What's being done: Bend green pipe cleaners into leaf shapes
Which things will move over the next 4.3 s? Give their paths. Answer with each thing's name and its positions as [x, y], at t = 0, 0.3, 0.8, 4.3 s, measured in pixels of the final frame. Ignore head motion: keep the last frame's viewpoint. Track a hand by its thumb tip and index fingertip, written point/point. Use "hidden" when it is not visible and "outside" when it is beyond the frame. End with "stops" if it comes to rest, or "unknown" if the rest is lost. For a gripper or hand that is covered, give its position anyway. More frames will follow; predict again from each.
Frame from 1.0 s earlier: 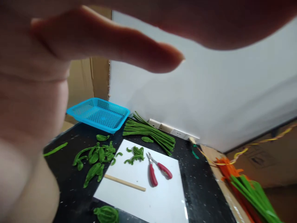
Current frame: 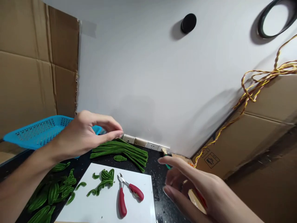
left hand: [125, 133]/[121, 132] [114, 142]/[110, 147] [112, 141]/[110, 144] [136, 143]/[137, 142]
right hand: [164, 184]/[155, 167] [152, 166]/[147, 155] [158, 171]/[150, 154] [156, 145]/[156, 153]

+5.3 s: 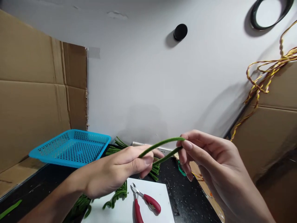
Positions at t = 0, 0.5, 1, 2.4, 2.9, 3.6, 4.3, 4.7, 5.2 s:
green pipe cleaner: [175, 139] [164, 134] [163, 147] [193, 138] [194, 137] [195, 135] [165, 138] [160, 134] [162, 133]
left hand: [160, 155]/[151, 176] [165, 151]/[164, 174] [170, 166]/[168, 191] [167, 158]/[159, 166] [174, 177]/[163, 162] [149, 136]/[146, 146] [141, 130]/[137, 131] [144, 134]/[128, 127] [143, 131]/[139, 133]
right hand: [179, 142]/[177, 151] [169, 136]/[167, 134] [166, 139]/[161, 142] [193, 129]/[190, 126] unknown

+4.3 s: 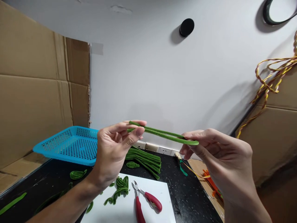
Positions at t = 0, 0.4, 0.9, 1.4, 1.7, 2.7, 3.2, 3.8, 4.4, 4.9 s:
green pipe cleaner: [169, 137] [164, 133] [166, 131] [160, 143] [154, 142] [151, 178] [173, 130] [164, 145] [160, 152] [165, 157]
left hand: [145, 128]/[141, 129] [148, 132]/[131, 124] [147, 129]/[142, 131] [143, 127]/[138, 128] [151, 136]/[148, 133] [153, 135]/[152, 133] [149, 131]/[154, 143] [157, 141]/[150, 162] [158, 150]/[156, 169] [158, 156]/[167, 178]
right hand: [188, 140]/[187, 139] [181, 141]/[180, 139] [183, 138]/[179, 138] [159, 164]/[160, 167] [150, 148]/[145, 140] [156, 145]/[161, 160] [174, 132]/[160, 135] [165, 142]/[174, 165] [158, 147]/[175, 170] [168, 152]/[176, 174]

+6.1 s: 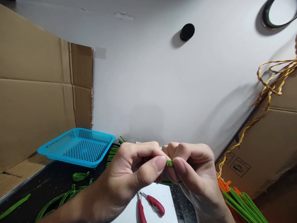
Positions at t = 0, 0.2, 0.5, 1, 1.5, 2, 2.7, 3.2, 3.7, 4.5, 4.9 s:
green pipe cleaner: [169, 164] [169, 164] [170, 163] [170, 164] [171, 165] [170, 164] [162, 166] [162, 166] [155, 137] [152, 131] [160, 133]
left hand: [161, 160]/[165, 185] [163, 160]/[164, 186] [163, 158]/[163, 185] [163, 161]/[165, 185] [163, 160]/[171, 187] [164, 159]/[170, 186] [160, 144]/[167, 137] [159, 141]/[173, 131] [154, 137]/[157, 134] [138, 120]/[137, 117] [148, 129]/[147, 126]
right hand: [172, 158]/[180, 182] [172, 157]/[182, 180] [173, 157]/[183, 182] [175, 161]/[184, 185] [175, 160]/[183, 180] [173, 158]/[183, 180] [157, 139]/[159, 164] [160, 137]/[155, 155] [156, 138]/[154, 142] [154, 145]/[152, 134] [167, 145]/[161, 135]

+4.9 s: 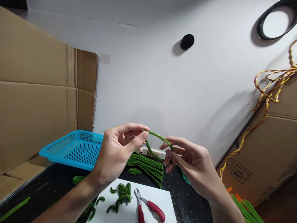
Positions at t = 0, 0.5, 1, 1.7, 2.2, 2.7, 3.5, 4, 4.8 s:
green pipe cleaner: [161, 138] [163, 137] [160, 138] [168, 133] [171, 135] [184, 137] [172, 162] [163, 149] [164, 169]
left hand: [150, 134]/[150, 131] [149, 133]/[146, 128] [148, 132]/[150, 129] [144, 133]/[144, 133] [142, 127]/[137, 132] [148, 133]/[145, 140] [174, 160]/[178, 149] [162, 143]/[168, 167] [168, 157]/[169, 181]
right hand: [168, 151]/[162, 139] [172, 149]/[167, 136] [171, 149]/[166, 141] [180, 138]/[182, 127] [187, 141]/[182, 138] [193, 142]/[191, 137] [172, 152]/[163, 151] [170, 147]/[165, 149] [166, 157]/[152, 155]

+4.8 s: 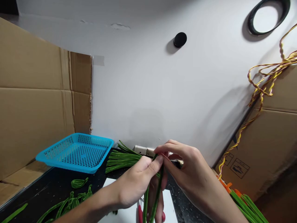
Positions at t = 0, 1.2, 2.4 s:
green pipe cleaner: [160, 167] [167, 155] [175, 136]
right hand: [162, 156]/[148, 155] [171, 147]/[166, 146] [190, 141]/[189, 137]

